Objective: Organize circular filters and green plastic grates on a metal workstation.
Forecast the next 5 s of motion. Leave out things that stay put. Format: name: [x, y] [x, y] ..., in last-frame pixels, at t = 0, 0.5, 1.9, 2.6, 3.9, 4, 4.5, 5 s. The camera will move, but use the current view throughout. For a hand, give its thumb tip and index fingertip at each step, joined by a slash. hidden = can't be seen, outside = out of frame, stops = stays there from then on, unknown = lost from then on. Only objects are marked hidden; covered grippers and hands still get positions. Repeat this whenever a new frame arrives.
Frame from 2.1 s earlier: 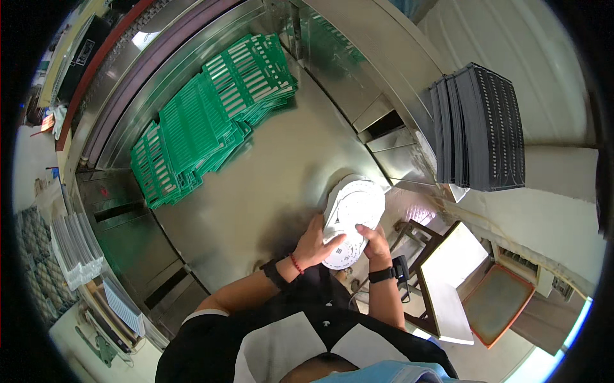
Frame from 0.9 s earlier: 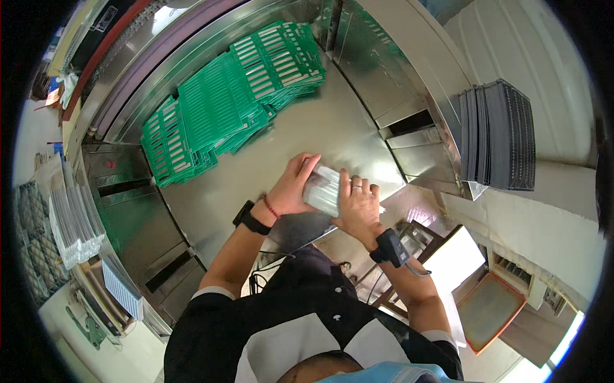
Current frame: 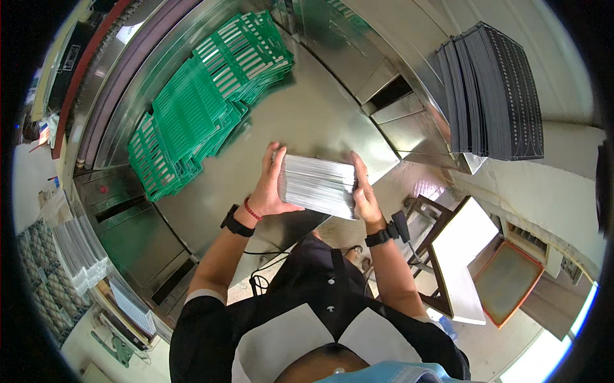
stack of white circular filters: [319, 186] [320, 185] [317, 221] [411, 332] [441, 322] stops
left hand: [305, 206]/[285, 150] [305, 207]/[287, 155] [319, 214]/[328, 169] [394, 271]/[390, 249] [387, 285]/[389, 270] [372, 274]/[373, 259] [265, 198]/[274, 193] [253, 202]/[262, 200]
right hand: [363, 195]/[361, 159] [346, 199]/[367, 167] [333, 239]/[334, 196] [401, 348]/[406, 324] [458, 347]/[459, 346] [470, 343]/[472, 341] [345, 160]/[349, 149] [303, 36]/[297, 44]

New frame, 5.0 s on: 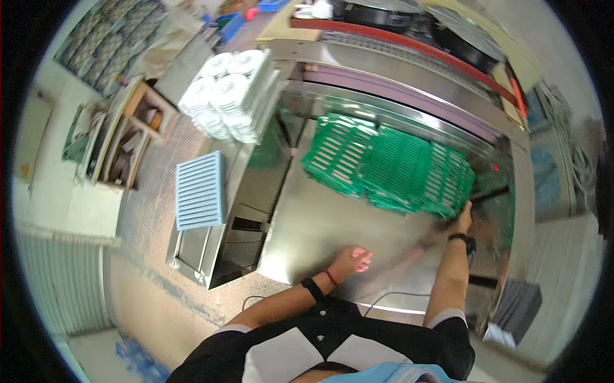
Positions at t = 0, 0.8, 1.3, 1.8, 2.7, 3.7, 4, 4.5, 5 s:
stack of green wide-slotted grates: [446, 182] [435, 194] [432, 200] [408, 245] [373, 308] [387, 271] [387, 270] [378, 261] [361, 349]
left hand: [370, 254]/[371, 258] [375, 244]/[375, 249] [366, 255]/[366, 260] [379, 268]/[376, 267] [377, 306]/[388, 294] [363, 279]/[378, 230] [360, 284]/[376, 229] [355, 272]/[370, 247] [362, 344]/[370, 339]
right hand: [472, 203]/[461, 201] [453, 206]/[465, 210] [435, 153]/[440, 167] [437, 202]/[438, 218] [378, 329]/[384, 318] [390, 306]/[428, 279] [397, 311]/[426, 277] [387, 293]/[411, 275] [347, 371]/[350, 363]

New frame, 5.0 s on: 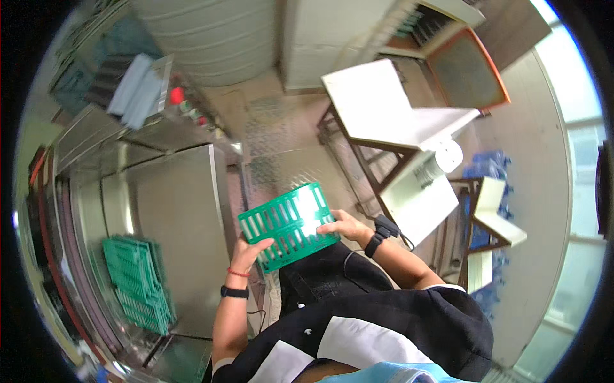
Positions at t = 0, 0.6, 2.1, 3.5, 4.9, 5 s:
stack of green wide-slotted grates: [288, 227] [410, 205] [416, 193] stops
stack of green fine-ribbed grates: [131, 264] [131, 264] [131, 264] [146, 255] [235, 226] [233, 228]
left hand: [270, 242]/[266, 229] [395, 220]/[391, 218] [368, 192]/[354, 196] [168, 268]/[174, 262] [211, 245]/[204, 232] [210, 246]/[203, 235]
right hand: [320, 234]/[316, 224] [422, 217]/[419, 215] [417, 219]/[415, 219] [119, 268]/[123, 249] [250, 209]/[248, 201] [246, 211]/[244, 200]

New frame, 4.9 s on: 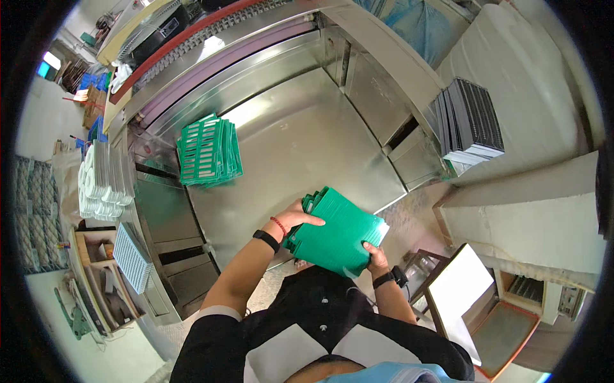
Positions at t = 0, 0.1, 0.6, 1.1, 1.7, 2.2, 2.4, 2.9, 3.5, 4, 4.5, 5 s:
stack of green fine-ribbed grates: [338, 233] [336, 232] [315, 205] [317, 204] [318, 208] [335, 253] [354, 294] [379, 353] [395, 352] stops
left hand: [325, 226]/[327, 210] [321, 225]/[322, 210] [292, 231]/[274, 187] [295, 236]/[274, 184] [300, 228]/[284, 192] [313, 253]/[318, 230] [336, 286]/[344, 271] [375, 348]/[372, 341] [391, 351]/[388, 344] [394, 351]/[392, 345] [402, 350]/[399, 348] [401, 352]/[387, 344]
right hand: [366, 246]/[364, 235] [365, 244]/[365, 233] [346, 228]/[355, 181] [354, 236]/[361, 179] [349, 234]/[357, 189] [353, 284]/[360, 256] [362, 323]/[366, 306] [386, 371]/[384, 367] [402, 366]/[398, 364] [399, 367]/[393, 358] [404, 361]/[399, 355] [406, 366]/[396, 358]

